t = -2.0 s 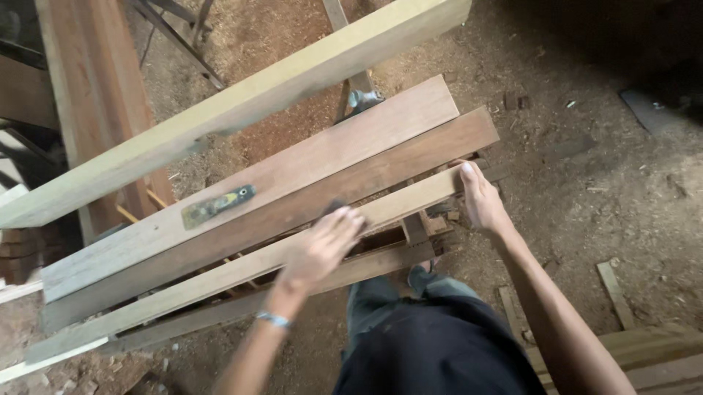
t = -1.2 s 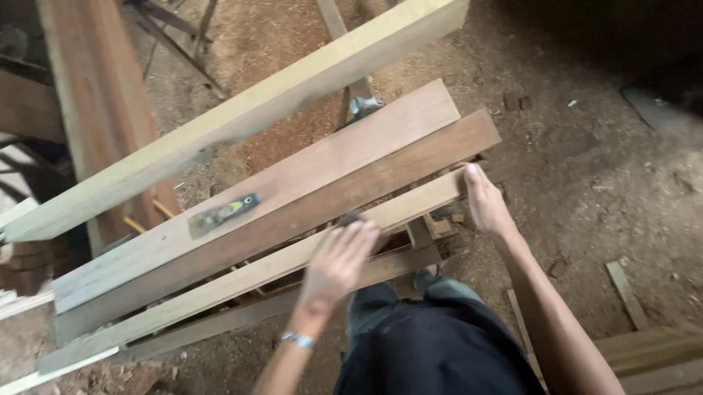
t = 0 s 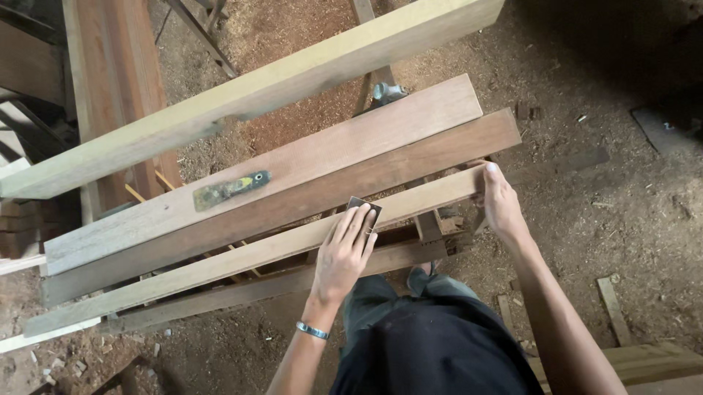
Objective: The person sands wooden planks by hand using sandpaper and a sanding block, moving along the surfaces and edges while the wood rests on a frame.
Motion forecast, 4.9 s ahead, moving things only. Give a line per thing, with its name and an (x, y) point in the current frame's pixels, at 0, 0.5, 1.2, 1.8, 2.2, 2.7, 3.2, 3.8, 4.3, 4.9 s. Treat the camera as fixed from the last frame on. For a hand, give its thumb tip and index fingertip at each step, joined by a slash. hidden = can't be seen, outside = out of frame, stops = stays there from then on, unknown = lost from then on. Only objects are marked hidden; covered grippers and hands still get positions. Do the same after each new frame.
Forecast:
dark folded sandpaper: (362, 215) (360, 222) (357, 219) (357, 218) (352, 225) (355, 224) stops
left hand: (371, 238)/(368, 212) (354, 242)/(377, 221) (345, 239)/(377, 229) (371, 244)/(375, 227) (366, 242)/(363, 213) (367, 241)/(355, 202) (369, 243)/(358, 205) (371, 246)/(358, 204) (374, 245)/(361, 203) (378, 245)/(367, 206)

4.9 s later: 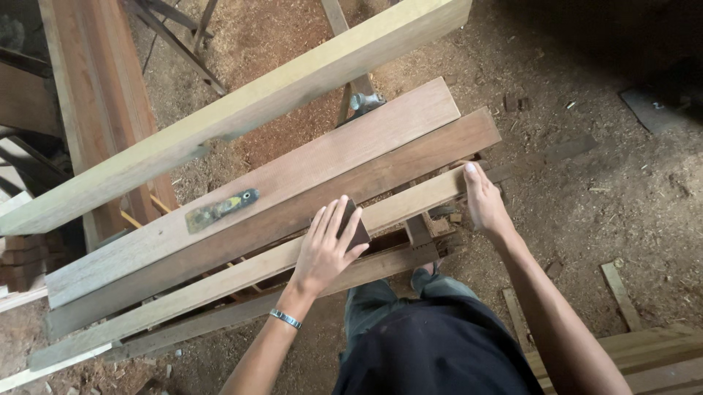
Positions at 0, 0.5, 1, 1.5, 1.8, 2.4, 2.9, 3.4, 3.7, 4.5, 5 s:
dark folded sandpaper: (348, 225) (362, 213) (364, 203) (370, 206) (382, 280) (424, 239) (423, 233) (425, 230) (410, 221) (433, 213) (390, 219)
narrow pale wooden plank: (261, 266) (267, 260) (265, 258) (259, 261) (246, 269) (212, 276) (205, 265) (220, 264) stops
left hand: (370, 247)/(356, 209) (366, 232)/(380, 214) (372, 227)/(382, 206) (382, 222)/(379, 207) (357, 255)/(376, 250) (322, 255)/(299, 225) (318, 252)/(299, 223) (322, 257)/(305, 228) stops
right hand: (473, 164)/(457, 169) (473, 163)/(457, 167) (472, 162)/(460, 163) (468, 167)/(475, 151) (391, 273)/(375, 239) (405, 230)/(419, 216) (411, 240)/(437, 225) (414, 233)/(433, 219) (399, 221)/(399, 209) (419, 216)/(414, 206) (400, 218)/(392, 210)

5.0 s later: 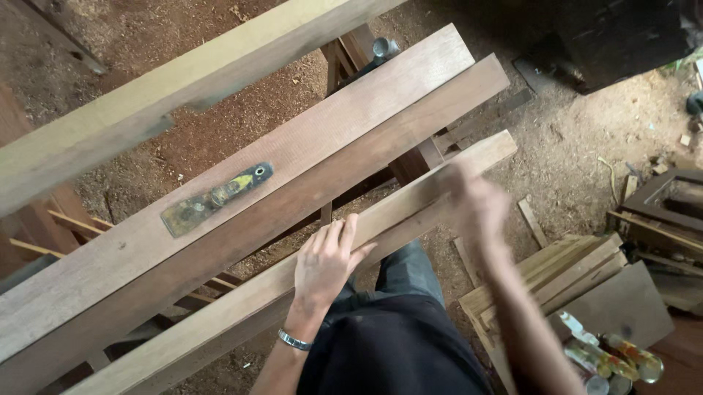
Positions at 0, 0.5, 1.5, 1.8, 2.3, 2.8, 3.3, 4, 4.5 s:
dark folded sandpaper: (455, 179) (413, 207) (495, 166) (430, 199) (449, 191) (471, 176) (477, 149) (470, 187) (476, 168)
right hand: (470, 174)/(455, 170) (429, 197)/(425, 183) (481, 165)/(484, 153) (434, 195)/(432, 181) (450, 190)/(451, 176) (454, 176)/(462, 163) (470, 157)/(483, 152) (467, 184)/(479, 177) (466, 160)/(481, 153)

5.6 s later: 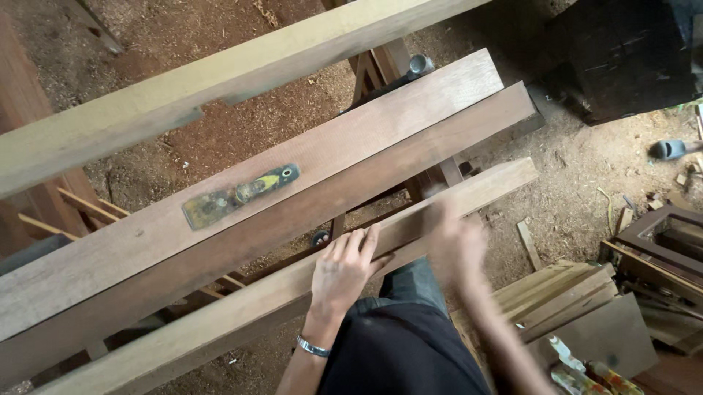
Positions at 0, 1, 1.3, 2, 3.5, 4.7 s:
dark folded sandpaper: (433, 216) (454, 221) (484, 193) (501, 172) (497, 201) (518, 162)
right hand: (447, 216)/(455, 201) (458, 216)/(466, 215) (478, 189)/(493, 192) (495, 166)/(508, 167) (499, 193)/(518, 190) (515, 166)/(528, 166)

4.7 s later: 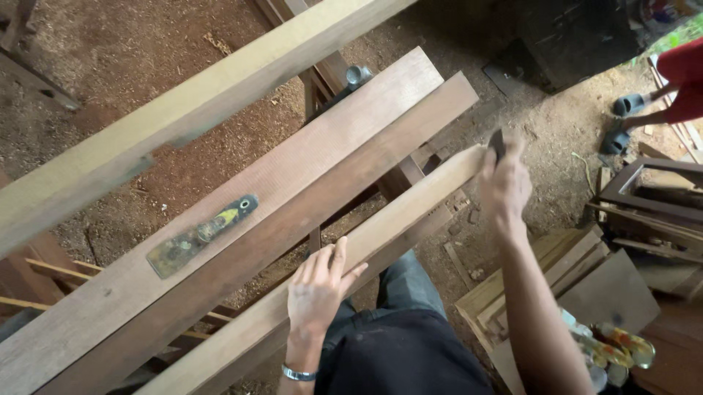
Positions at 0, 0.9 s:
dark folded sandpaper: (495, 146) (473, 176)
right hand: (493, 151)/(507, 148) (474, 179)/(490, 174)

